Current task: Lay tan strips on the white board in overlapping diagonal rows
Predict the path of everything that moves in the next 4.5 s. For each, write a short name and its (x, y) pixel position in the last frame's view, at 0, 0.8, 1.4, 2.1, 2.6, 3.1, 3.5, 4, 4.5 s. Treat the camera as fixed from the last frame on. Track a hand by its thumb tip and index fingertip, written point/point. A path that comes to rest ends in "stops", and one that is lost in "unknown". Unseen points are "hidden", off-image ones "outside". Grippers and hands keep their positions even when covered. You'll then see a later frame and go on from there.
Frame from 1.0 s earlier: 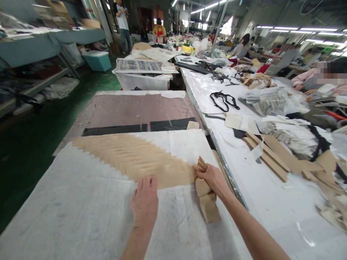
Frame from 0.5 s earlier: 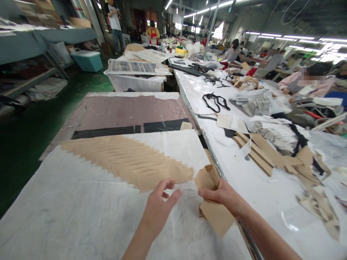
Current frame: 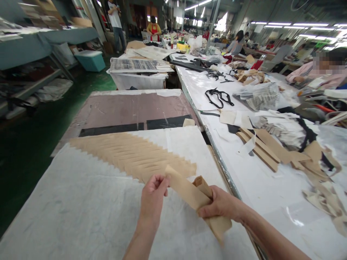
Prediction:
bundle of tan fabric strips: (210, 206) (206, 187) (205, 185) (205, 186) (205, 186) (218, 187) (218, 207) (235, 242) (241, 210)
tan fabric strip: (187, 191) (175, 178) (172, 177) (173, 178) (176, 178) stops
tan fabric strip: hidden hidden hidden hidden hidden hidden hidden (215, 237) (207, 206)
left hand: (170, 177)/(167, 184) (152, 184)/(147, 178) (153, 182)/(146, 177) (153, 185)/(152, 179) (180, 196)/(172, 183) (174, 191)/(172, 181) (210, 208)/(205, 206) (189, 204)/(187, 210) (173, 194)/(169, 199)
right hand: (201, 216)/(198, 207) (197, 173)/(199, 171) (196, 171)/(199, 168) (196, 171)/(199, 169) (197, 171)/(201, 170) (210, 187)/(209, 188) (206, 221)/(206, 207) outside/(218, 238) (242, 223)/(240, 221)

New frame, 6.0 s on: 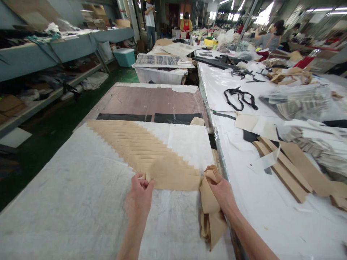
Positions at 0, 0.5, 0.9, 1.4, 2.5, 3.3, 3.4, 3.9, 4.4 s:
left hand: (150, 180)/(142, 175) (151, 179)/(144, 175) (151, 179)/(144, 174) (168, 191)/(167, 182) (152, 178)/(148, 175) (152, 175)/(147, 170) (152, 175)/(146, 171) (150, 175)/(146, 174) (160, 194)/(163, 183)

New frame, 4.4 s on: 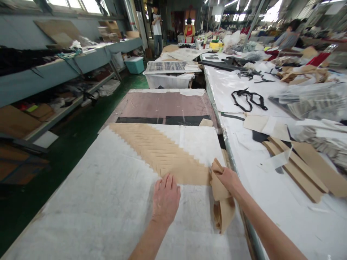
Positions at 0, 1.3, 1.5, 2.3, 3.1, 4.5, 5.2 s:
bundle of tan fabric strips: (222, 194) (243, 193) (230, 185) (220, 182) (225, 184) (221, 184) (229, 190)
left hand: (175, 187)/(177, 178) (174, 183)/(175, 178) (174, 183)/(174, 178) (173, 183)/(175, 178) (173, 183)/(175, 178) (170, 178)/(173, 172) (171, 182)/(174, 175)
right hand: (212, 173)/(216, 173) (233, 182)/(234, 181) (214, 172)/(215, 171) (202, 167)/(203, 166) (207, 175)/(207, 169) (207, 171)/(208, 170) (213, 173)/(216, 166)

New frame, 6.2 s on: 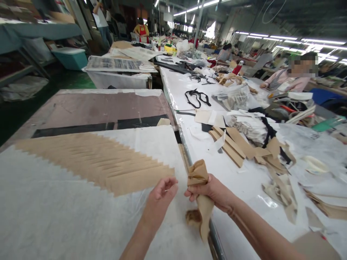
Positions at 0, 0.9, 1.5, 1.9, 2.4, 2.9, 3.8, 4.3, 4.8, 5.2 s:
bundle of tan fabric strips: (200, 194) (189, 197) (186, 196) (185, 197) (185, 198) (190, 199) (171, 210) (190, 208) (189, 203) (186, 204)
tan fabric strip: hidden (159, 191) (150, 187) (148, 186) (148, 187) (152, 189) (145, 187) (145, 187) hidden hidden
tan fabric strip: hidden hidden hidden hidden hidden hidden hidden (155, 203) (154, 192) (152, 190)
left hand: (175, 186)/(176, 182) (130, 196)/(131, 204) (122, 196)/(123, 203) (124, 194)/(123, 201) (122, 196)/(123, 202) (130, 207)/(135, 195) (159, 200)/(156, 207) (130, 202)/(129, 212) (132, 198)/(132, 206) (134, 196)/(133, 205)
right hand: (189, 190)/(188, 189) (181, 189)/(187, 195) (175, 178)/(177, 179) (175, 177)/(176, 174) (176, 178)/(178, 175) (180, 178)/(187, 178) (156, 214)/(160, 204) (178, 211)/(184, 208) (179, 184)/(183, 183) (180, 181)/(182, 179)

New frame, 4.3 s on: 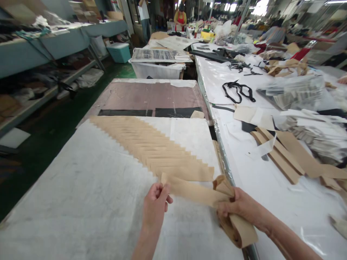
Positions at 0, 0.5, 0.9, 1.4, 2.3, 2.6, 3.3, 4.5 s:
bundle of tan fabric strips: (232, 209) (225, 203) (220, 202) (218, 201) (237, 211) (233, 212) (240, 221) (227, 201)
tan fabric strip: (195, 192) (190, 180) (187, 178) (188, 178) (195, 180) (195, 180) (195, 180) hidden
tan fabric strip: hidden hidden hidden hidden hidden hidden (205, 203) (195, 184)
left hand: (170, 184)/(167, 192) (169, 179)/(168, 187) (170, 179)/(168, 186) (170, 179)/(168, 186) (213, 198)/(211, 191) (221, 197)/(214, 200) (176, 187)/(176, 193) (176, 182)/(174, 190)
right hand: (218, 208)/(222, 207) (214, 180)/(217, 180) (215, 177)/(216, 175) (215, 176)/(218, 176) (226, 202)/(224, 200) (218, 210)/(217, 198) (232, 221)/(229, 212) (225, 180)/(228, 180)

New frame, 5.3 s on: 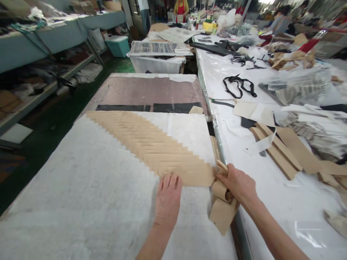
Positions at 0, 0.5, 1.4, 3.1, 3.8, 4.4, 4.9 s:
bundle of tan fabric strips: (224, 196) (278, 227) (28, 243) (108, 159) (83, 162) (44, 163) (80, 167)
tan fabric strip: (191, 179) (196, 185) stops
tan fabric strip: hidden hidden outside (89, 133) (84, 133) (76, 130) (76, 130)
tan fabric strip: hidden hidden hidden hidden hidden (52, 146) (74, 145)
left hand: (173, 187)/(178, 178) (174, 190)/(181, 181) (4, 219)/(8, 230) (71, 124)/(73, 124) (65, 133)/(77, 132) (49, 149)/(51, 152) (63, 132)/(61, 138)
right hand: (220, 174)/(227, 175) (263, 218)/(267, 237) outside/(16, 248) (104, 139)/(112, 143) (80, 149)/(92, 156) (32, 155)/(52, 153) (71, 160)/(80, 163)

